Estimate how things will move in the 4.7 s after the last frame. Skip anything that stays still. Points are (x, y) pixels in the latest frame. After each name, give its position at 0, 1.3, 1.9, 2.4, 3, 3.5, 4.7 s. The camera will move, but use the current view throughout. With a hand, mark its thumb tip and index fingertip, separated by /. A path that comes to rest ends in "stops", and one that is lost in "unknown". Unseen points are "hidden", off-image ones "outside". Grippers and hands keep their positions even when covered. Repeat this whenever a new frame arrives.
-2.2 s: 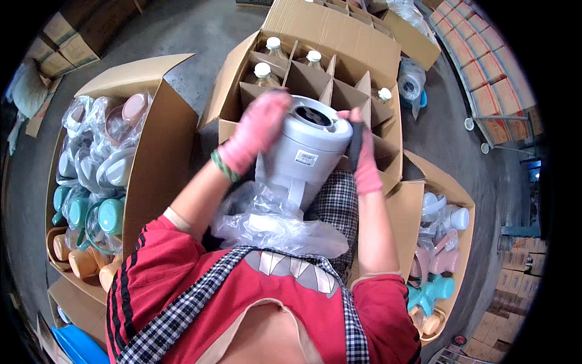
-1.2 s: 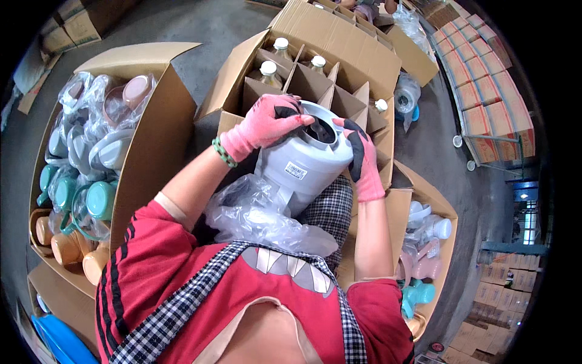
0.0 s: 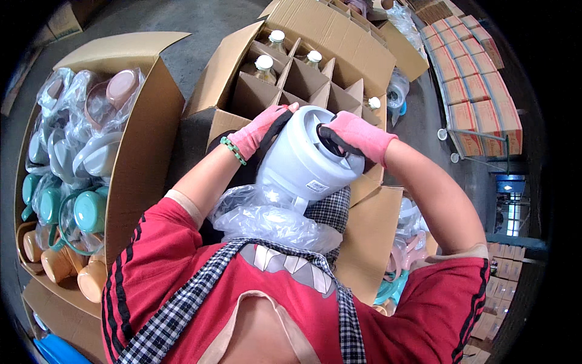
pale gray thermos jug: (305, 164) (320, 176) (325, 194) (325, 194) (318, 185) (335, 163) (302, 201)
clear plastic bag: (271, 221) outside (338, 121) (328, 96) (302, 143) (303, 115) (298, 183)
right hand: (320, 135)/(331, 146) (307, 221)/(286, 227) (327, 218)/(339, 184) (345, 179)/(344, 162) (312, 239)/(309, 229) (280, 201)/(283, 197) (304, 241)/(307, 214)

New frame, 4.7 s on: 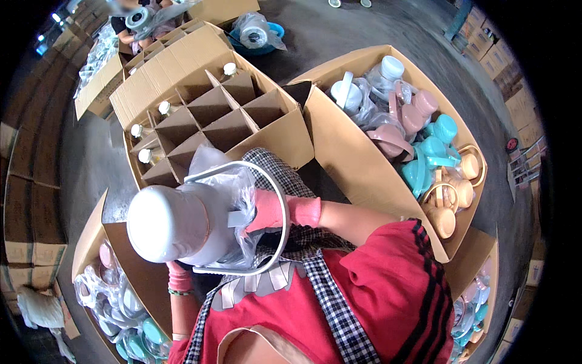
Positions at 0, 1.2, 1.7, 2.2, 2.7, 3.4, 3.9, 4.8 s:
pale gray thermos jug: (195, 223) (462, 87) (476, 117) (474, 119) (421, 73) (437, 96) (431, 127) (383, 89)
clear plastic bag: (226, 196) (422, 73) (455, 105) (463, 114) (404, 75) (418, 91) (407, 119) (379, 109)
left hand: (158, 242)/(166, 226) (288, 147)/(289, 130) (377, 87)/(379, 91) (393, 110)/(393, 104) (410, 99)/(412, 97) (406, 131)/(407, 134) (379, 82)/(376, 85) (370, 50)/(374, 51)
right hand: (245, 237)/(235, 215) (452, 140)/(452, 132) (463, 168)/(466, 161) (474, 189)/(474, 185) (455, 106)/(453, 103) (468, 141)/(466, 138) (462, 173)/(461, 169) (388, 109)/(388, 103)

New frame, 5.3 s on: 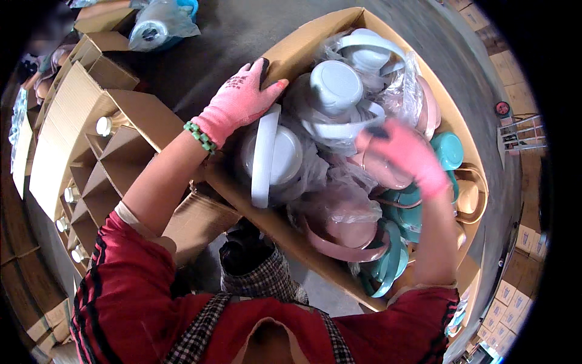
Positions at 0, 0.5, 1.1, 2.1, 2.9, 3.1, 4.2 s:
pale gray thermos jug: (366, 56) (366, 56) (429, 101) (159, 323) (161, 334) (125, 331) (153, 279)
clear plastic bag: (350, 56) (350, 56) (399, 80) (255, 131) stops
left hand: (280, 85)/(260, 61) (257, 96)/(242, 72) (133, 310)/(123, 300) outside outside outside (137, 334)/(114, 317)
right hand: (366, 130)/(369, 115) (361, 107)/(372, 92) (454, 95)/(471, 90) outside/(52, 354) outside/(126, 362) (97, 362)/(78, 354) (198, 344)/(192, 326)

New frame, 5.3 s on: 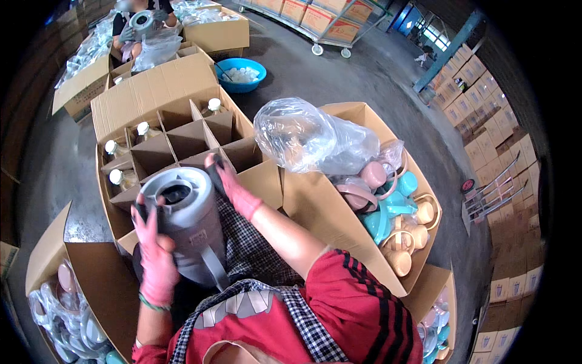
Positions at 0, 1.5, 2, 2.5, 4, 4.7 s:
pale gray thermos jug: (191, 232) (194, 221) (196, 231) (196, 231) (196, 231) (185, 242)
round gray thermos base cap: (176, 196) (163, 197) (133, 139) (125, 163) (84, 215) (102, 236)
silver glass thermos liner: (214, 111) (214, 111) (214, 111) (214, 111) (174, 87) (146, 180)
left hand: (155, 229)/(152, 199) (211, 250)/(177, 207) (134, 162)/(120, 156) (116, 174)/(118, 172) (95, 187)/(104, 170) (91, 216)/(97, 206)
right hand: (199, 169)/(202, 164) (203, 144)/(181, 161) (142, 165)/(146, 139) (175, 113)/(176, 130) (261, 69)/(252, 77) (176, 160)/(173, 147)

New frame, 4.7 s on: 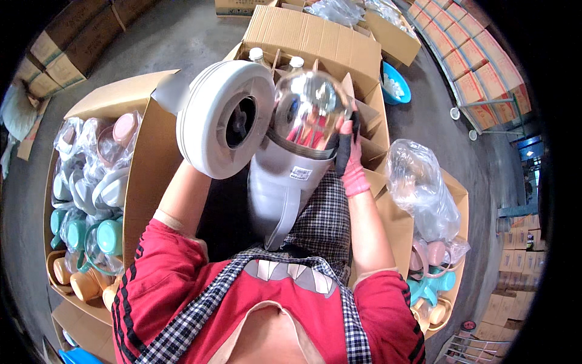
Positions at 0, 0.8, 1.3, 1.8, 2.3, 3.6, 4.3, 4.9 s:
pale gray thermos jug: (286, 187) (292, 185) (296, 177) (297, 178) (296, 179) (296, 180) (285, 181) (284, 182)
round gray thermos base cap: (227, 118) (277, 88) (306, 127) (306, 131) (307, 132) (313, 137) (300, 136) (297, 140)
silver glass thermos liner: (307, 111) (301, 147) hidden hidden hidden hidden hidden hidden
left hand: (235, 93)/(246, 90) (234, 84)/(225, 62) (286, 140)/(280, 104) (276, 136)/(285, 110) (286, 114)/(284, 113) (311, 142)/(293, 126) (276, 101)/(288, 107) (270, 104)/(280, 111)
right hand: (345, 121)/(342, 107) (354, 88)/(319, 99) (351, 116)/(325, 111) (351, 133)/(335, 127) (352, 129)/(333, 118) (338, 116)/(318, 117) (354, 134)/(332, 133) (344, 139)/(326, 138)

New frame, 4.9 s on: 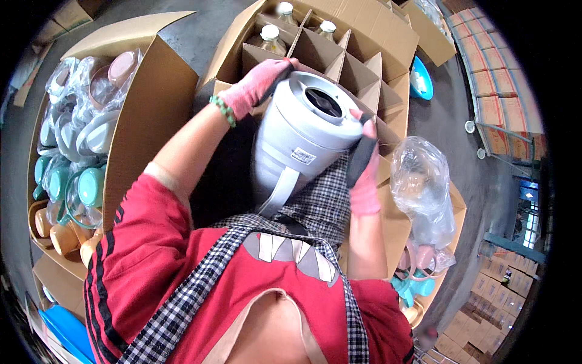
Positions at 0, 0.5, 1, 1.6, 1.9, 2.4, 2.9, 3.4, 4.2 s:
pale gray thermos jug: (298, 150) (305, 153) (304, 160) (298, 157) (294, 146) (293, 152) (299, 155) (299, 158) (296, 160)
round gray thermos base cap: (320, 106) (332, 111) (330, 111) (328, 115) (323, 111) (315, 109) (325, 113) (323, 117) (326, 145)
left hand: (298, 60)/(307, 71) (311, 85)/(306, 76) (361, 125)/(348, 114) (340, 128)/(326, 120) (360, 164)/(345, 144) (304, 93)/(299, 91) (336, 119)/(321, 110) (350, 151)/(328, 132) (318, 92)/(312, 118)
right hand: (374, 119)/(351, 112) (390, 107)/(364, 103) (367, 91)/(342, 90) (361, 116)/(346, 101) (358, 83)/(337, 85) (364, 113)/(345, 111) (377, 100)/(354, 103) (362, 93)/(340, 95) (334, 151)/(343, 145)

